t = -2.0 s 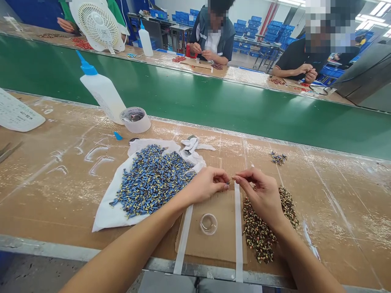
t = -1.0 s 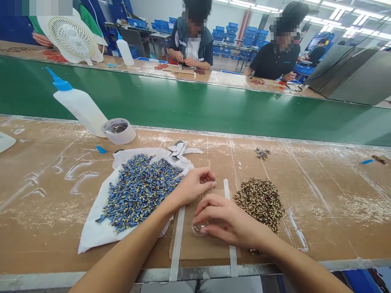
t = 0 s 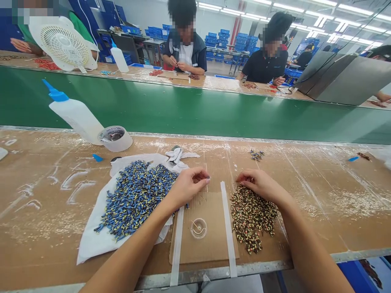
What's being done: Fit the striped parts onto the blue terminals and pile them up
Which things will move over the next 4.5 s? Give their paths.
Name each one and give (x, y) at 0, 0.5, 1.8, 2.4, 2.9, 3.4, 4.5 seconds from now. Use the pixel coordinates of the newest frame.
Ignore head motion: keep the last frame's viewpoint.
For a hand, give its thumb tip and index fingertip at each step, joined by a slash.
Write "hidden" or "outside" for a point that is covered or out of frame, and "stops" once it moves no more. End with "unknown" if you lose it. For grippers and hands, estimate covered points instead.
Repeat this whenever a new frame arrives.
blue terminal: (209, 178) (204, 175) (239, 133) (240, 133) (239, 132) (239, 140) (236, 136)
brown and yellow striped part: hidden (237, 183) (256, 124) (246, 129) (244, 128) (243, 137) (243, 134)
left hand: (209, 181)/(210, 182) (205, 177)/(205, 179) (240, 137)/(243, 135) (238, 134)/(244, 133) (235, 134)/(242, 135) (230, 134)/(231, 146) (233, 141)/(242, 136)
right hand: (243, 182)/(237, 184) (241, 184)/(238, 185) (260, 124)/(254, 123) (246, 133)/(244, 135) (245, 133)/(244, 137) (245, 142)/(249, 147) (247, 139)/(245, 137)

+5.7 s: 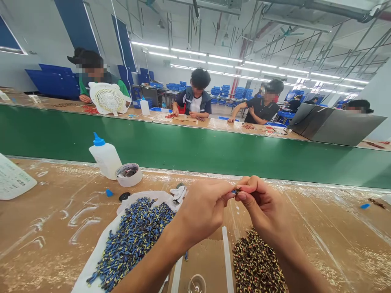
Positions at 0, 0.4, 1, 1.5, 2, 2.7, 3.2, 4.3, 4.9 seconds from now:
blue terminal: (235, 192) (233, 191) (232, 185) (233, 184) (235, 182) (238, 188) (238, 184) stops
brown and yellow striped part: (238, 190) (235, 189) (235, 183) (237, 182) (239, 180) (241, 186) (241, 181) stops
left hand: (229, 194)/(232, 206) (223, 196)/(229, 205) (231, 188)/(238, 195) (230, 187)/(237, 195) (229, 184)/(234, 198) (229, 191)/(235, 201) (231, 184)/(230, 200) (236, 187)/(237, 206) (232, 186)/(234, 203)
right hand: (240, 192)/(242, 199) (237, 191)/(238, 200) (240, 186)/(237, 188) (239, 185)/(237, 189) (241, 181)/(239, 186) (241, 187)/(243, 195) (244, 184)/(243, 189) (246, 182)/(243, 190) (244, 183)/(243, 192)

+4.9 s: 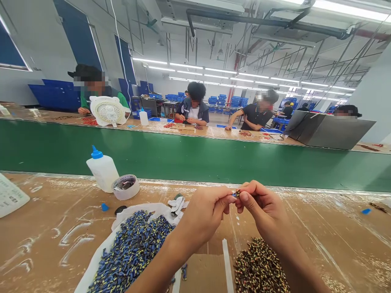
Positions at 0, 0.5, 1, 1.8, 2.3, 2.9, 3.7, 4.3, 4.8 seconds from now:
blue terminal: (235, 195) (232, 197) (248, 201) (262, 202) hidden hidden hidden hidden hidden
brown and yellow striped part: (238, 193) (234, 195) (251, 200) (264, 200) hidden hidden hidden hidden hidden
blue terminal: hidden hidden hidden hidden hidden (147, 226) (190, 216) (214, 235) (217, 234)
left hand: (230, 197)/(233, 214) (227, 202)/(233, 216) (201, 213)/(197, 215) (158, 232)/(160, 235) (154, 233)/(155, 237) (145, 227)/(148, 228) (192, 216)/(190, 221) (217, 231)/(211, 239) (220, 238)/(218, 239)
right hand: (241, 194)/(241, 203) (238, 197)/(238, 208) (250, 198)/(251, 204) (264, 201)/(263, 199) (258, 205)/(256, 209) (255, 207)/(254, 210) (240, 213)/(235, 210) (215, 236)/(212, 240) (219, 235)/(217, 236)

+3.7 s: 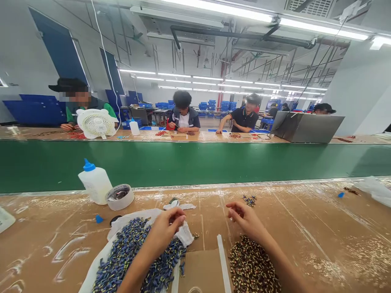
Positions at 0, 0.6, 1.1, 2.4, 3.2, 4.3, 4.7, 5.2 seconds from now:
blue terminal: (185, 216) (208, 231) (210, 229) (208, 229) (198, 227) (209, 235) (215, 242) (216, 242)
small thin applicator stick: outside outside outside outside outside outside (221, 227) (217, 234)
left hand: (186, 216)/(185, 221) (210, 226)/(206, 235) (213, 232)/(212, 234) (209, 225)/(209, 231) (200, 226)/(201, 229) (211, 236)/(211, 236) (216, 244)/(216, 242) (216, 245)/(217, 244)
right hand: (230, 208)/(227, 207) (209, 232)/(207, 236) (212, 230)/(210, 231) (210, 233)/(208, 238) (205, 255)/(203, 257) (203, 288)/outside (226, 226)/(225, 226) (222, 229)/(222, 229)

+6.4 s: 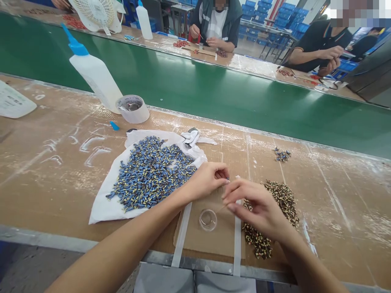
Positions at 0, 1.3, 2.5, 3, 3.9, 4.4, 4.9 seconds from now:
blue terminal: (229, 180) (227, 139) (292, 108) (286, 118) (288, 111) (290, 111) (274, 120)
brown and yellow striped part: hidden (274, 145) (303, 106) (291, 115) (296, 110) (298, 109) (279, 119)
left hand: (228, 182)/(230, 183) (232, 142)/(228, 143) (286, 107)/(296, 114) (278, 106)/(279, 125) (285, 109)/(287, 120) (285, 110)/(289, 122) (267, 114)/(265, 135)
right hand: (231, 204)/(228, 207) (277, 148)/(272, 152) (308, 109)/(295, 108) (295, 119)/(298, 131) (306, 109)/(288, 112) (309, 109)/(296, 119) (281, 121)/(278, 136)

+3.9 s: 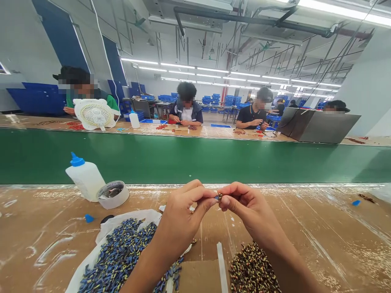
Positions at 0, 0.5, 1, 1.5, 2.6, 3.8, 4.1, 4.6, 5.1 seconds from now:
blue terminal: (217, 198) (218, 197) (214, 202) (217, 197) (214, 201) (218, 199) (216, 203) (218, 202) (230, 200)
brown and yellow striped part: (220, 197) (221, 195) (217, 201) (220, 196) (216, 200) (220, 198) (218, 202) (221, 199) (234, 196)
left hand: (215, 197)/(220, 202) (215, 197)/(221, 202) (208, 200)/(212, 213) (212, 197)/(213, 208) (208, 200)/(208, 215) (214, 201)/(219, 215) (212, 203)/(216, 221) (221, 202)/(218, 216) (216, 196)/(215, 215)
right hand: (221, 198)/(219, 197) (223, 198)/(223, 202) (218, 202)/(220, 212) (223, 196)/(220, 200) (217, 200)/(220, 212) (221, 197)/(223, 210) (220, 199)/(221, 212) (229, 194)/(219, 187) (234, 197)/(229, 195)

